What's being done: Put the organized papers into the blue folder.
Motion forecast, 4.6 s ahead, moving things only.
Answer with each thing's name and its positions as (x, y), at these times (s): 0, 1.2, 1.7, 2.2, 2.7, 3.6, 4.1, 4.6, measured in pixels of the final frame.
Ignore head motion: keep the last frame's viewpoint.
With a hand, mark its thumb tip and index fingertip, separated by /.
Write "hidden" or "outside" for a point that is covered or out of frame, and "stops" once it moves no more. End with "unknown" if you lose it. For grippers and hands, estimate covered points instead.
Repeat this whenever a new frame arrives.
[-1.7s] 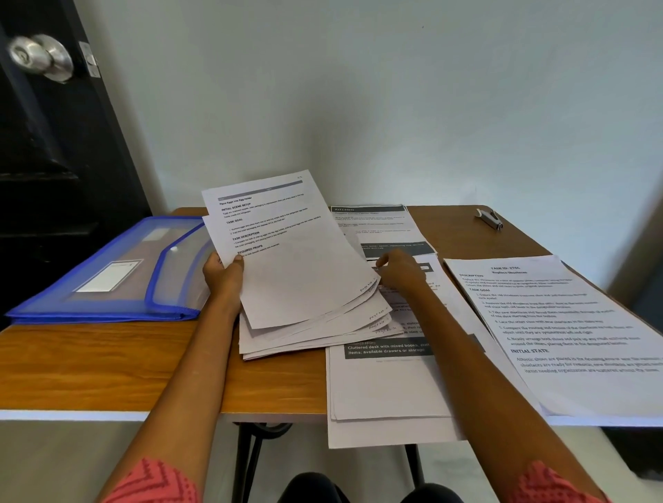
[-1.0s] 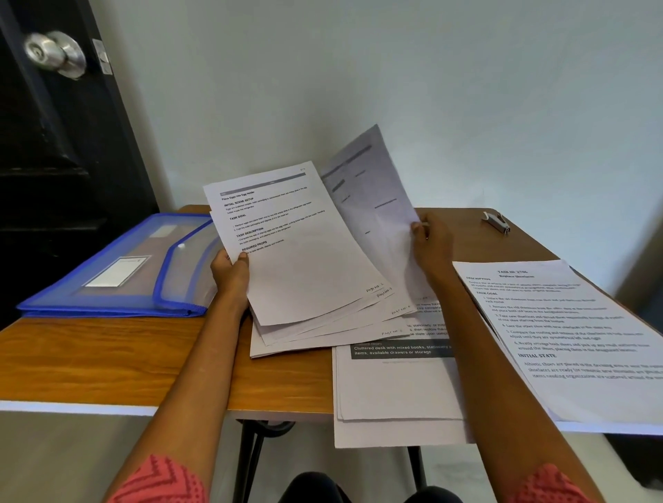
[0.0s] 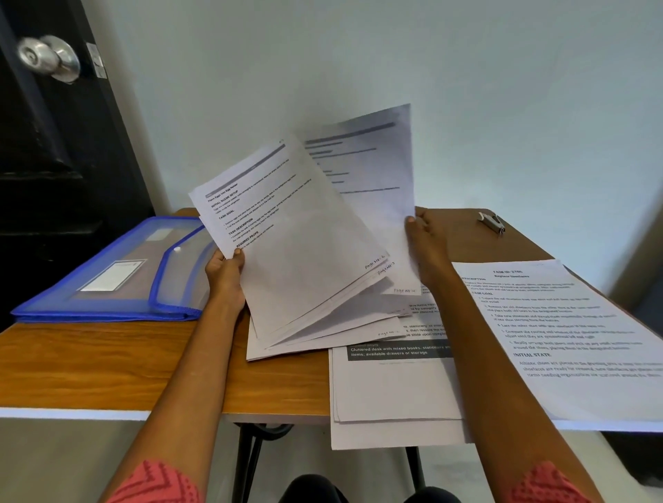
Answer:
stack of white printed papers with thin gray header: (290, 239) (280, 239) (281, 237) (285, 240) (287, 238) (280, 250) (278, 247) (274, 245)
white printed sheet: hidden (361, 291) (364, 286) (364, 223) (354, 217) hidden hidden hidden
white printed sheet: hidden hidden hidden hidden hidden (377, 276) (381, 270) (360, 303)
left hand: (242, 250)/(238, 237) (235, 256)/(226, 244) (238, 256)/(228, 244) (239, 258)/(230, 246) (240, 256)/(232, 240) (244, 258)/(226, 243) stops
right hand: (408, 219)/(402, 213) (373, 276)/(386, 266) (373, 273)/(386, 253) (392, 249)/(389, 258) (375, 235)/(361, 236) (399, 259)/(398, 257) (395, 269)/(393, 264) (371, 282)/(377, 264)

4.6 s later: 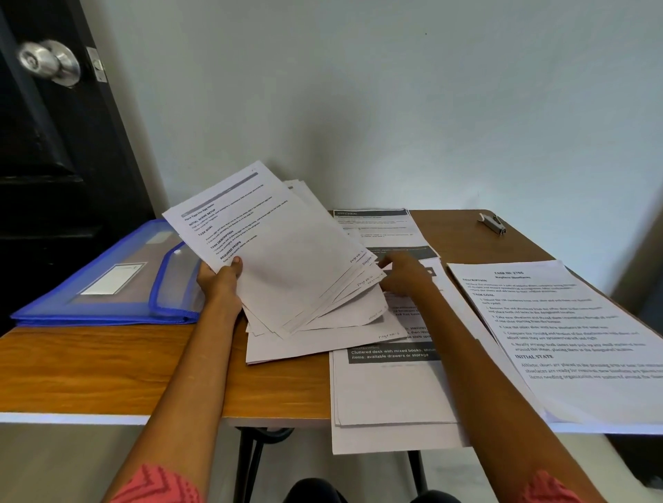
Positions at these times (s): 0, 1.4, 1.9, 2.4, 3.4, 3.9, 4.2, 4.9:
stack of white printed papers with thin gray header: (275, 247) (276, 229) (275, 235) (286, 251) (261, 228) (266, 232) (289, 249) (272, 242)
white printed sheet: (360, 305) (394, 202) (355, 191) hidden hidden hidden hidden hidden
white printed sheet: hidden hidden hidden (354, 319) (356, 299) (355, 211) (358, 277) hidden
left hand: (239, 260)/(222, 247) (239, 254)/(222, 240) (239, 253)/(222, 242) (250, 260)/(234, 244) (233, 257)/(213, 244) (235, 255)/(217, 244) (251, 255)/(241, 244) (242, 262)/(226, 244)
right hand: (372, 284)/(378, 266) (442, 230)/(430, 227) (390, 230)/(377, 224) (369, 233)/(354, 240) (366, 283)/(378, 270) (392, 239)/(382, 242) (371, 246)/(359, 254) (371, 282)/(379, 276)

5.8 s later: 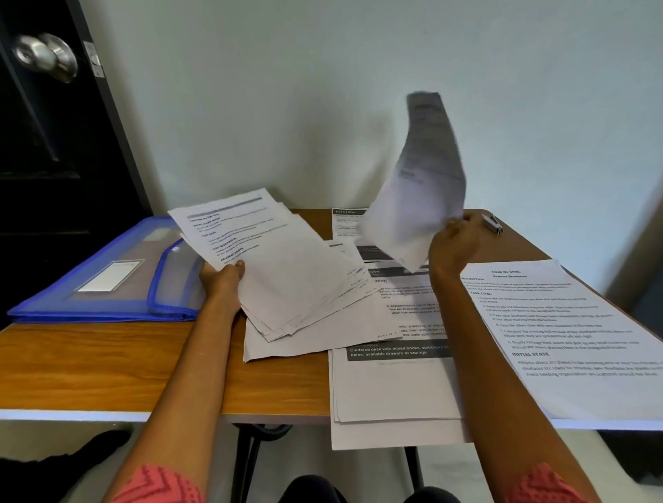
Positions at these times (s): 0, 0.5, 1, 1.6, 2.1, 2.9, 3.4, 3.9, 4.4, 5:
stack of white printed papers with thin gray header: (278, 261) (265, 280) (294, 254) (319, 200) (317, 185) (252, 219) (274, 212) (292, 232) (289, 232) (271, 222)
white printed sheet: (420, 187) (330, 229) (294, 254) hidden hidden hidden hidden hidden hidden hidden
left hand: (241, 265)/(228, 248) (258, 263)/(253, 252) (262, 255)/(253, 237) (266, 239)/(259, 223) (282, 221)/(250, 204) (222, 244)/(209, 236) (242, 241)/(229, 227) (255, 250)/(251, 240) (246, 251)/(239, 239) (233, 246)/(220, 235)
right hand: (458, 224)/(457, 219) (385, 239)/(378, 238) (366, 241)/(374, 229) (375, 227)/(381, 217) (373, 210)/(378, 202) (354, 278)/(377, 274) (357, 246)/(347, 233) (361, 234)/(358, 245) (360, 254)/(372, 255) (373, 268)/(360, 262)

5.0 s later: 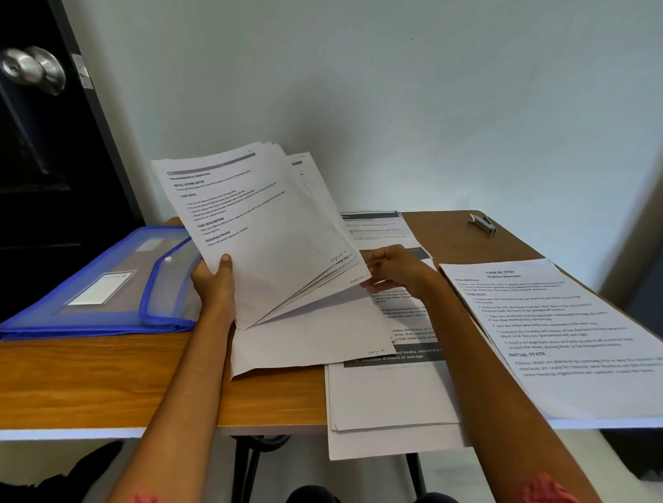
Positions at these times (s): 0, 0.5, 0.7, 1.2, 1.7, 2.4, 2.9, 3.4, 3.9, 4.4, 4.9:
stack of white printed papers with thin gray header: (264, 230) (255, 229) (254, 228) (240, 222) (246, 221) (247, 220) (250, 216) (270, 220) (260, 229) (247, 223) (264, 222)
white printed sheet: (316, 330) (312, 332) (309, 332) (333, 317) (328, 321) (338, 314) (424, 175) (345, 224) hidden hidden hidden
white printed sheet: hidden hidden hidden hidden hidden hidden (319, 328) (319, 328) (319, 328) (319, 325) (355, 233)
left hand: (226, 255)/(212, 245) (221, 255)/(206, 247) (222, 255)/(209, 246) (215, 257)/(207, 249) (219, 255)/(208, 247) (219, 254)/(210, 247) (225, 252)/(216, 244) (238, 252)/(232, 242) (229, 256)/(218, 245) (221, 254)/(207, 244) (231, 253)/(222, 243)
right hand: (367, 273)/(354, 268) (360, 296)/(367, 274) (356, 292)/(363, 271) (367, 278)/(365, 272) (362, 285)/(367, 277) (373, 269)/(371, 272) (448, 213)/(447, 210) (368, 228)/(357, 220) (359, 279)/(364, 271) (355, 306)/(353, 272) (370, 243)/(361, 235)

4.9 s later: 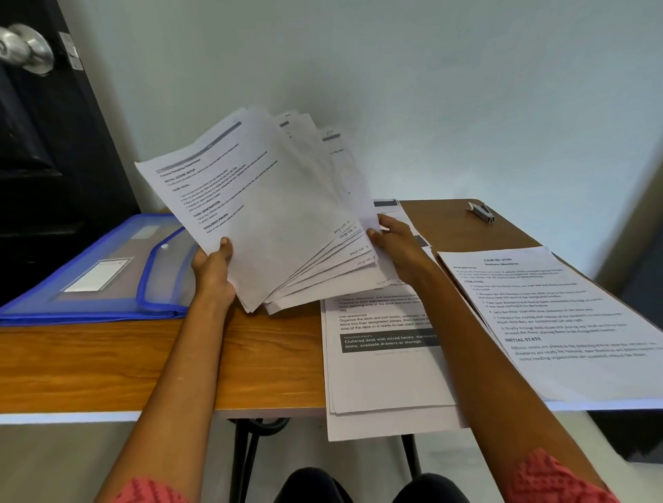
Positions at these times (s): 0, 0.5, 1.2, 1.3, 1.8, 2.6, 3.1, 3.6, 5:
stack of white printed papers with thin gray header: (261, 207) (297, 231) (329, 194) (332, 199) (327, 201) (284, 221) (316, 209) (301, 235) (257, 221)
left hand: (228, 239)/(219, 229) (255, 249)/(246, 232) (260, 154)/(244, 147) (260, 160)/(253, 155) (260, 202)/(246, 183) (242, 215)/(245, 211) (267, 215)/(261, 211) (258, 240)/(255, 251) (254, 232)/(251, 234)
right hand: (369, 230)/(359, 221) (355, 217)/(361, 216) (376, 154)/(400, 136) (379, 163)/(404, 146) (375, 200)/(393, 190) (385, 229)/(388, 229) (369, 243)/(373, 228) (356, 249)/(358, 229) (349, 220)/(358, 210)

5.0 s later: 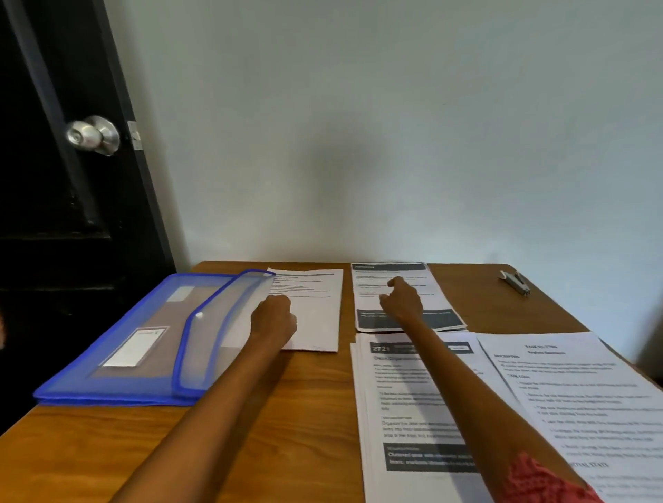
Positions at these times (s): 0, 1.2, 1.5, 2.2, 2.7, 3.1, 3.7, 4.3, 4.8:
stack of papers with dark KITCHEN header: (400, 295) (408, 221) (391, 285) (369, 351) (367, 326) (371, 324) (353, 316) (362, 324) (375, 305)
left hand: (290, 309)/(286, 308) (363, 259)/(362, 252) (353, 330)/(356, 319) (331, 336)/(327, 322) (328, 333)/(324, 315) (322, 327)/(319, 318) (292, 325)/(291, 318) (313, 325)/(312, 320) (332, 302)/(324, 287)
right hand: (383, 295)/(391, 283) (454, 267)/(457, 275) (440, 285)/(431, 285) (421, 340)/(410, 325) (420, 335)/(415, 323) (418, 329)/(425, 323) (423, 321)/(425, 316) (432, 308)/(421, 320) (420, 295)/(424, 286)

